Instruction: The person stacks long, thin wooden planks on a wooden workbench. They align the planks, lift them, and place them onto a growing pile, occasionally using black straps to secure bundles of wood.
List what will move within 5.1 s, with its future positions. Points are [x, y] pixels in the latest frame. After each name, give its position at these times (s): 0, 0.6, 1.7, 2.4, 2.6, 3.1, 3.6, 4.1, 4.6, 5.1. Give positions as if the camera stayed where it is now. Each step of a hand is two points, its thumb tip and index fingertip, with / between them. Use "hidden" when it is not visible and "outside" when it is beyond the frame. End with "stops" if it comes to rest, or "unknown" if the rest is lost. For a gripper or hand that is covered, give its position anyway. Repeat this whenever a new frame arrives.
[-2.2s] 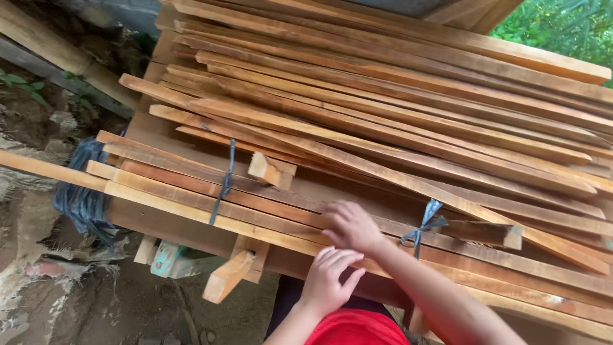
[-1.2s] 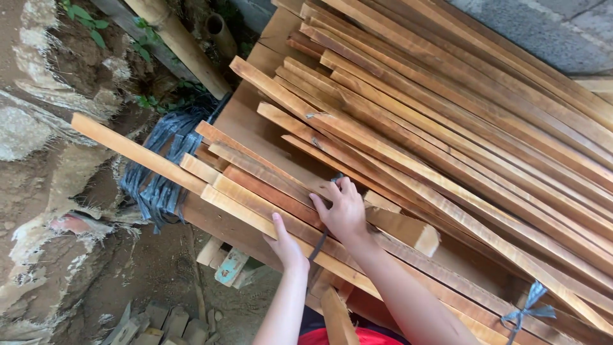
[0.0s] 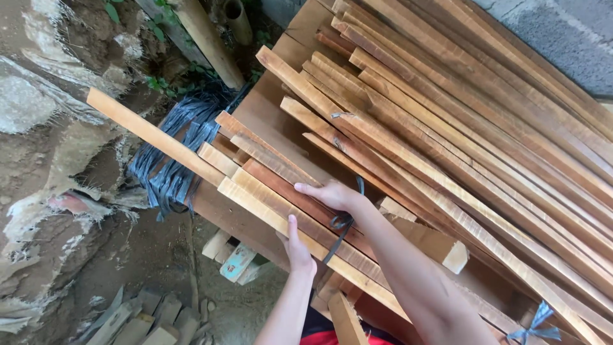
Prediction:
strapped bundle of wooden planks: [402, 292] [430, 297] [432, 297] [437, 301] [444, 302] [445, 306] [452, 315] [446, 303] [466, 343] outside
left hand: [290, 220]/[288, 214] [278, 234]/[285, 227] [401, 283]/[379, 282] [408, 290]/[387, 291] [412, 291]/[394, 290] [404, 289]/[382, 290] [453, 334]/[431, 312] [461, 334]/[434, 319] [416, 333]/[415, 330] outside/[478, 315]
right hand: [298, 189]/[320, 191] [316, 220]/[323, 191] [439, 286]/[441, 260] [479, 308]/[488, 312] [484, 308]/[495, 313] [499, 318]/[494, 298] [512, 340]/[516, 327] [505, 329]/[488, 313] outside/[519, 340] outside

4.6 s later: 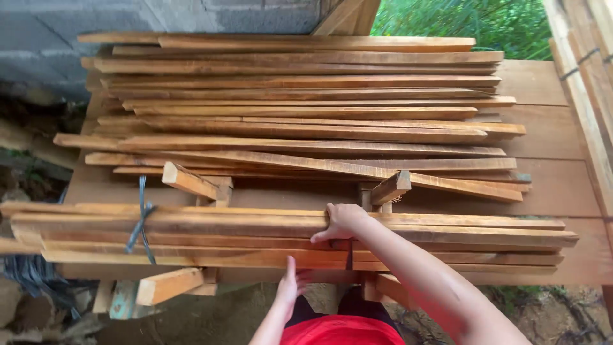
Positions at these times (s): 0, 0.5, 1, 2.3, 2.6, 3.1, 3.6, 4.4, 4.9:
strapped bundle of wooden planks: [278, 237] [266, 246] [272, 257] [276, 255] [288, 259] [290, 255] [287, 264] [277, 263] [237, 263]
left hand: [282, 259]/[299, 261] [272, 259]/[267, 211] [268, 260]/[265, 225] [364, 230]/[354, 226] [382, 250]/[374, 257] [362, 242]/[357, 235] [285, 267]/[292, 233] [284, 264]/[295, 234] [253, 256]/[246, 236]
right hand: [310, 240]/[333, 212] [315, 261]/[339, 226] [315, 268]/[330, 227] [376, 267]/[362, 261] [387, 258]/[363, 250] [344, 275]/[337, 288] [313, 270]/[327, 233] [309, 280]/[327, 240] [267, 256]/[279, 238]

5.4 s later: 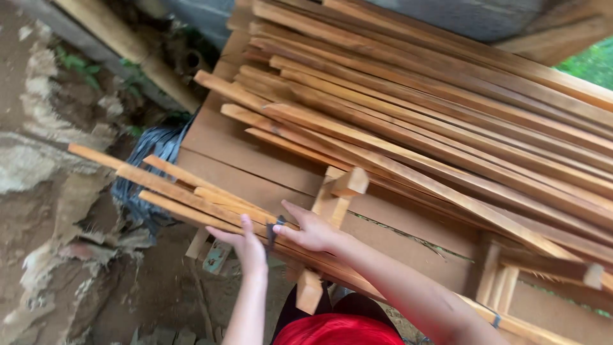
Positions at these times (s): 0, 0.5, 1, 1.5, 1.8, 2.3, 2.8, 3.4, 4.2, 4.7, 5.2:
strapped bundle of wooden planks: [369, 280] [340, 263] [325, 255] [329, 257] [361, 269] [395, 279] [401, 283] [383, 283] [393, 269] [405, 262] [408, 271]
left hand: [242, 216]/[206, 228] [243, 228]/[252, 223] [192, 226]/[217, 206] [196, 221]/[220, 206] [260, 269]/[269, 268] [367, 259]/[372, 258] [374, 264]/[370, 263] [367, 272]/[368, 272] [384, 265]/[369, 264] [368, 270]/[370, 285] [485, 262]/[472, 249]
right hand: [277, 230]/[286, 201] [244, 219]/[258, 203] [239, 193]/[244, 207] [241, 191]/[252, 213] [315, 216]/[315, 214] [397, 260]/[392, 276] [395, 258]/[392, 266] [388, 260]/[387, 277] [405, 242]/[415, 251] [424, 247]/[428, 242] [462, 317]/[446, 316]

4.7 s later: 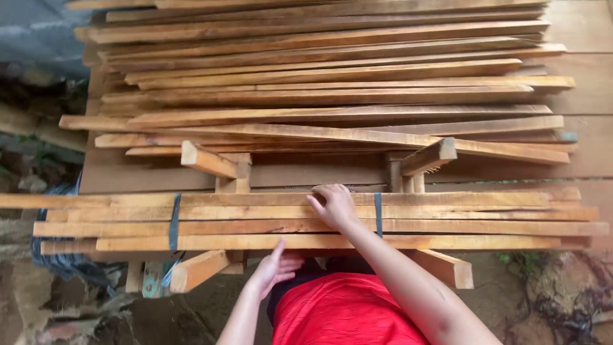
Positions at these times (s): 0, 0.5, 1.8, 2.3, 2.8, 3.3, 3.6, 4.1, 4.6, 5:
strapped bundle of wooden planks: [297, 220] [307, 227] [333, 216] [312, 220] [282, 218] [264, 225] [260, 225] [246, 226] [247, 221] [283, 217]
left hand: [281, 241]/[295, 254] [368, 189]/[362, 182] [353, 217]/[352, 194] [326, 227]/[311, 199] [319, 220]/[308, 200] [129, 239]/[97, 230] [127, 244]/[145, 249] [136, 237]/[144, 245] [132, 237]/[97, 260] [285, 221]/[278, 194]
right hand: [306, 199]/[317, 194] [388, 246]/[380, 252] [356, 216]/[373, 195] [331, 188]/[349, 196] [315, 195]/[330, 199] [179, 227]/[178, 202] [148, 218]/[187, 208] [145, 214]/[183, 203] [255, 218]/[254, 212] [341, 216]/[353, 199]

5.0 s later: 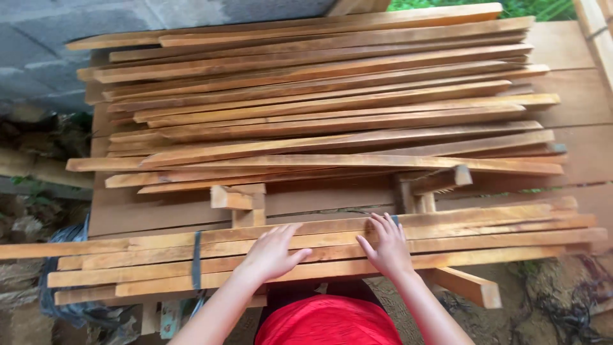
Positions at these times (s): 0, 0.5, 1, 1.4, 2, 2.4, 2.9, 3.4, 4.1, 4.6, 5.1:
strapped bundle of wooden planks: [306, 247] [323, 239] [326, 241] [333, 246] [328, 264] [330, 263] [334, 258] [339, 266] [333, 265] [332, 267] [342, 269]
left hand: [308, 250]/[296, 222] [341, 235]/[321, 214] [350, 239]/[325, 212] [344, 256]/[325, 216] [333, 271]/[333, 241] [353, 256]/[328, 235] [430, 234]/[404, 234] [430, 258]/[403, 232] [371, 267]/[379, 233] [387, 273]/[376, 239] [344, 281]/[344, 234]
right hand: [360, 238]/[369, 219] [344, 215]/[362, 211] [344, 218]/[369, 218] [351, 249]/[376, 217] [355, 281]/[375, 237] [396, 278]/[397, 271] [420, 246]/[397, 245] [409, 256]/[392, 255] [410, 243]/[386, 245] [411, 246]/[381, 246] [372, 285]/[388, 251]

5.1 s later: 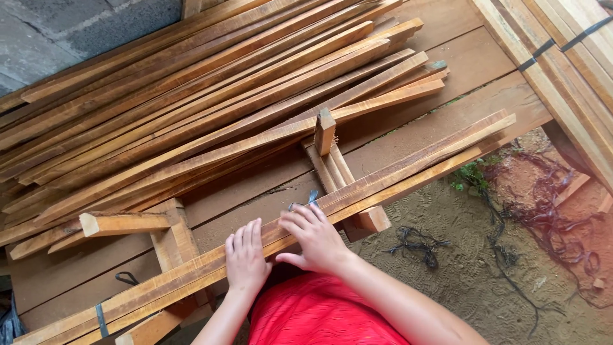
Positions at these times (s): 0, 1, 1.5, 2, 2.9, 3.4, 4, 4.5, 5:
strapped bundle of wooden planks: [254, 251] [223, 265] [236, 274] [226, 277] [249, 256] [263, 251] [256, 242] [254, 246] [248, 245]
left hand: [273, 262]/[255, 218] [213, 260]/[192, 241] outside [112, 342]/[143, 317] [269, 275]/[246, 233] [276, 261]/[253, 232] [276, 261]/[257, 233] [278, 263]/[257, 230] [275, 264]/[260, 226]
right hand: [278, 256]/[282, 219] [223, 259]/[228, 235] [117, 332]/[143, 290] [102, 330]/[137, 294] [260, 232]/[279, 227] [259, 231]/[280, 233] [255, 224]/[286, 213] [247, 226]/[279, 209] [249, 224]/[271, 205]

